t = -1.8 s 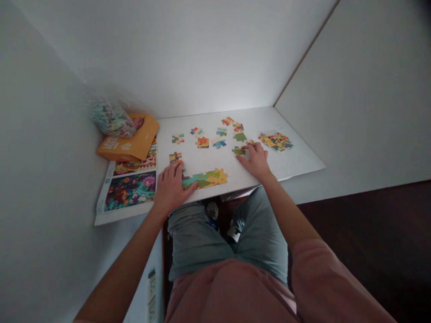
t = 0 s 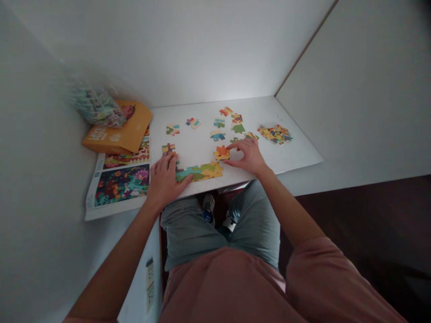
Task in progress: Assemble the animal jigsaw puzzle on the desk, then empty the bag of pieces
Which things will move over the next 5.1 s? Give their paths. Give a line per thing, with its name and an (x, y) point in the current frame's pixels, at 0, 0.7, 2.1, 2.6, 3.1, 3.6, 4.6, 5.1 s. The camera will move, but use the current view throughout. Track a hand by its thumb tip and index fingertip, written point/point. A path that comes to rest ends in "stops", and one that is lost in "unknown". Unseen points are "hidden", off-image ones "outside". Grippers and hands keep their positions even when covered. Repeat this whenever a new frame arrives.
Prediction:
orange and yellow corner puzzle piece: (222, 154) (208, 136) (198, 137) (198, 137) (198, 137) (198, 137) (218, 147) (237, 164)
red and yellow spiky-pattern puzzle piece: (226, 111) (226, 111) (234, 140) (230, 148) (226, 166) stops
right hand: (222, 161)/(226, 151) (210, 143)/(212, 138) (234, 144)/(243, 143) (229, 153)/(230, 144) (226, 169)/(221, 161) (220, 163)/(216, 159) (219, 155)/(221, 144) (237, 173)/(232, 165)

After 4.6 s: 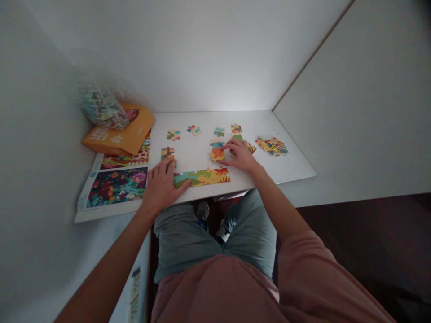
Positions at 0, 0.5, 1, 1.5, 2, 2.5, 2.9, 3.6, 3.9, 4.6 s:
orange and yellow corner puzzle piece: (218, 154) (235, 172) stops
green puzzle piece with cream edge: (236, 152) (236, 152) (236, 152) (236, 152) (236, 152) (236, 152) (236, 152) (223, 143) (223, 143) (226, 148)
right hand: (218, 162)/(220, 151) (234, 181)/(230, 173) (236, 182)/(230, 176) (236, 182)/(231, 177) (234, 182)/(230, 176) (236, 175)/(232, 165) (237, 163)/(237, 155) (229, 152)/(228, 144) (225, 151)/(224, 141) (226, 153)/(225, 142)

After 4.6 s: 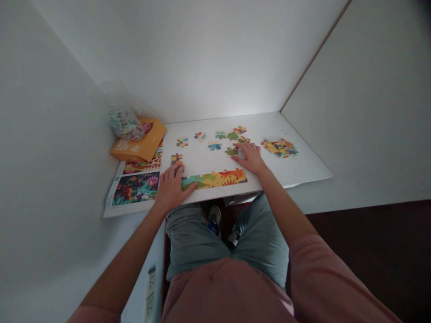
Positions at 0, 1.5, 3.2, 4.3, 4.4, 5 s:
right hand: (232, 156)/(231, 145) (237, 148)/(239, 145) (238, 153)/(237, 155) (238, 134)/(242, 129) (238, 134)/(244, 131) (235, 129)/(241, 126)

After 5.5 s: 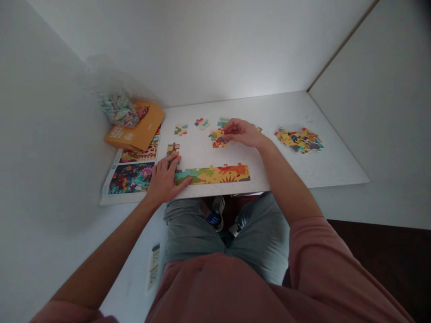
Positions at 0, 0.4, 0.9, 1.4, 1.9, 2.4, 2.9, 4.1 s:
yellow, red and purple puzzle piece: (218, 138) (218, 139) (218, 138) (218, 139) (219, 138) (234, 141) (240, 155) (239, 156)
right hand: (219, 141)/(226, 132) (217, 142)/(225, 132) (218, 141)/(226, 131) (218, 141)/(225, 132) (217, 135)/(225, 132) (235, 137)/(238, 134) (241, 155)/(242, 151) (242, 156)/(237, 157)

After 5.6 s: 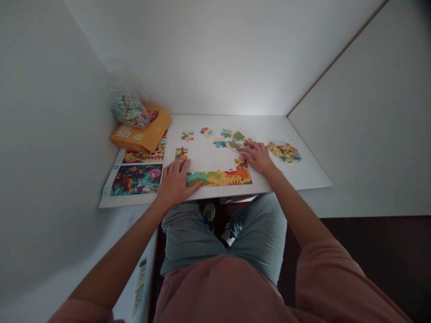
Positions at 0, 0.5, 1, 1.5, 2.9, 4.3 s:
blue and cream puzzle piece: (220, 143) (220, 143) (215, 139) (211, 136) (219, 144) (210, 139)
pink, teal and cream puzzle piece: (207, 132) (207, 132) (207, 132) (207, 132) (207, 132) (227, 135)
right hand: (243, 153)/(237, 150) (229, 147)/(228, 140) (216, 141)/(217, 133) (210, 138)/(214, 135) (222, 144)/(229, 143) (234, 133)/(235, 130)

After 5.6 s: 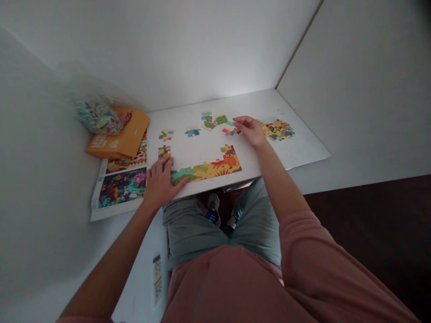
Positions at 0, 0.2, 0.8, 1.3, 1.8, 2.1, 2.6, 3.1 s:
pink, teal and cream puzzle piece: (230, 129) (229, 130) (235, 116) stops
right hand: (230, 122)/(233, 122) (231, 123)/(232, 123) (233, 121)/(239, 113) (236, 120)/(239, 115) (224, 133)/(222, 127) (208, 134)/(205, 128) (212, 137)/(208, 131) (215, 136)/(210, 133)

